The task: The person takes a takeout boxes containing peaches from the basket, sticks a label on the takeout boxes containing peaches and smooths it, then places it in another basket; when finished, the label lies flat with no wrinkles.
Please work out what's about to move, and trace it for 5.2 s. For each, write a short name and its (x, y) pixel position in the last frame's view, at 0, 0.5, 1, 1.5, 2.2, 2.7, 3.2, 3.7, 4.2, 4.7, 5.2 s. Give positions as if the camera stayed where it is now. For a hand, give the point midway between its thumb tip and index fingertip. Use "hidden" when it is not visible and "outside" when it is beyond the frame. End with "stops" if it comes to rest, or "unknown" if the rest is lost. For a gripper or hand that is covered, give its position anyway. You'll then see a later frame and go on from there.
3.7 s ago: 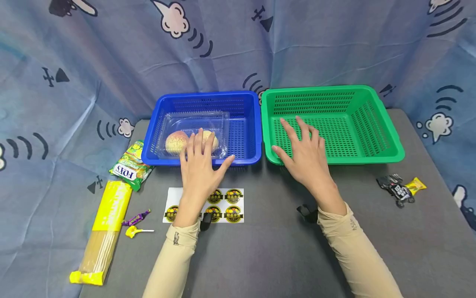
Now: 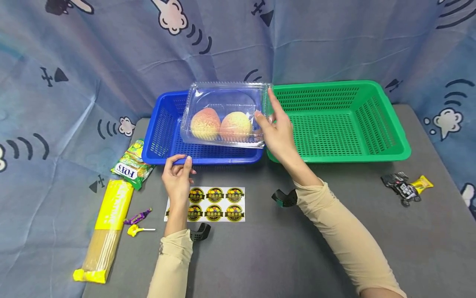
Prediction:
clear takeout box with two peaches: (226, 114) (262, 130) (284, 168) (308, 203) (316, 215) stops
left hand: (197, 156) (197, 156) (197, 155) (197, 156) (197, 156) (197, 156) (196, 156) (187, 160) (179, 174) (200, 189) (193, 192)
right hand: (270, 100) (312, 116) (341, 155) (365, 188) (367, 205) (364, 203) (363, 203) (365, 202) (360, 200) (354, 204) (351, 204)

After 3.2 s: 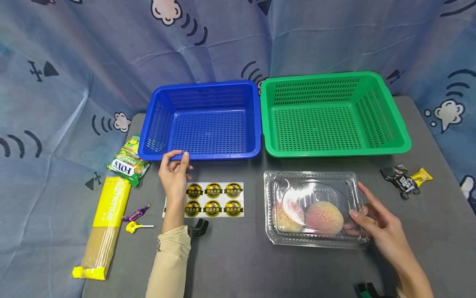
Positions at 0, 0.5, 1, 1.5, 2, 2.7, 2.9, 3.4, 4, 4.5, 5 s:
white sheet of yellow-black labels: (204, 200) (204, 200) (204, 200) (204, 200) (205, 201) (218, 195) (222, 191) (230, 194) (235, 199) (237, 199) (239, 202)
round yellow-black fruit label: (194, 191) (194, 191) (194, 191) (194, 191) (195, 192) (210, 184) (218, 182) (239, 187) (252, 192) (254, 194) (255, 196)
left hand: (193, 152) (184, 156) (176, 171) (198, 185) (191, 188) (204, 179) (210, 177) (230, 181) (242, 185) stops
right hand: (363, 197) (364, 197) (359, 195) (353, 199) (351, 199) (323, 198) (313, 199) (287, 197) (272, 197) stops

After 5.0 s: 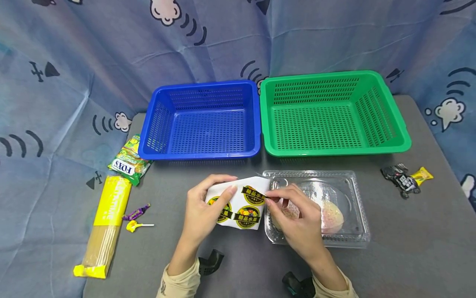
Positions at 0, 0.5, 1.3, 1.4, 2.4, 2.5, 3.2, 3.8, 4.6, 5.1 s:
white sheet of yellow-black labels: (238, 201) (235, 199) (231, 199) (229, 198) (225, 195) (224, 194) (229, 196) stops
round yellow-black fruit label: (254, 195) (255, 199) (287, 198) (292, 197) (312, 204) stops
left hand: (244, 184) (242, 183) (226, 184) (223, 184) (206, 184) (206, 184) (221, 186) (240, 186) (281, 200) (282, 200)
right hand: (274, 198) (275, 201) (307, 197) (311, 196) (327, 198) stops

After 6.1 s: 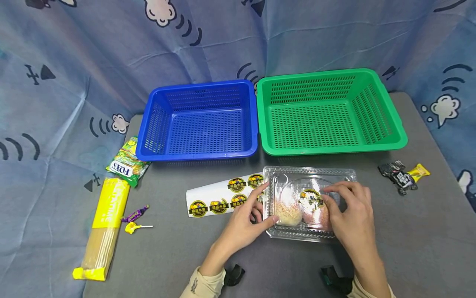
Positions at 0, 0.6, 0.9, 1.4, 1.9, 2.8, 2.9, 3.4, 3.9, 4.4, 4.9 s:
clear takeout box with two peaches: (313, 204) (313, 204) (309, 203) (312, 208) (316, 182) (319, 115) (318, 112) (312, 114) (308, 114) (313, 115) (313, 115)
round yellow-black fruit label: (311, 199) (311, 200) (308, 198) (305, 199) (304, 174) (311, 109) stops
left hand: (282, 200) (281, 201) (278, 200) (267, 196) (263, 174) (277, 116) (278, 112) (284, 108) (288, 107) stops
right hand: (331, 194) (338, 193) (349, 189) (388, 157) (377, 145) stops

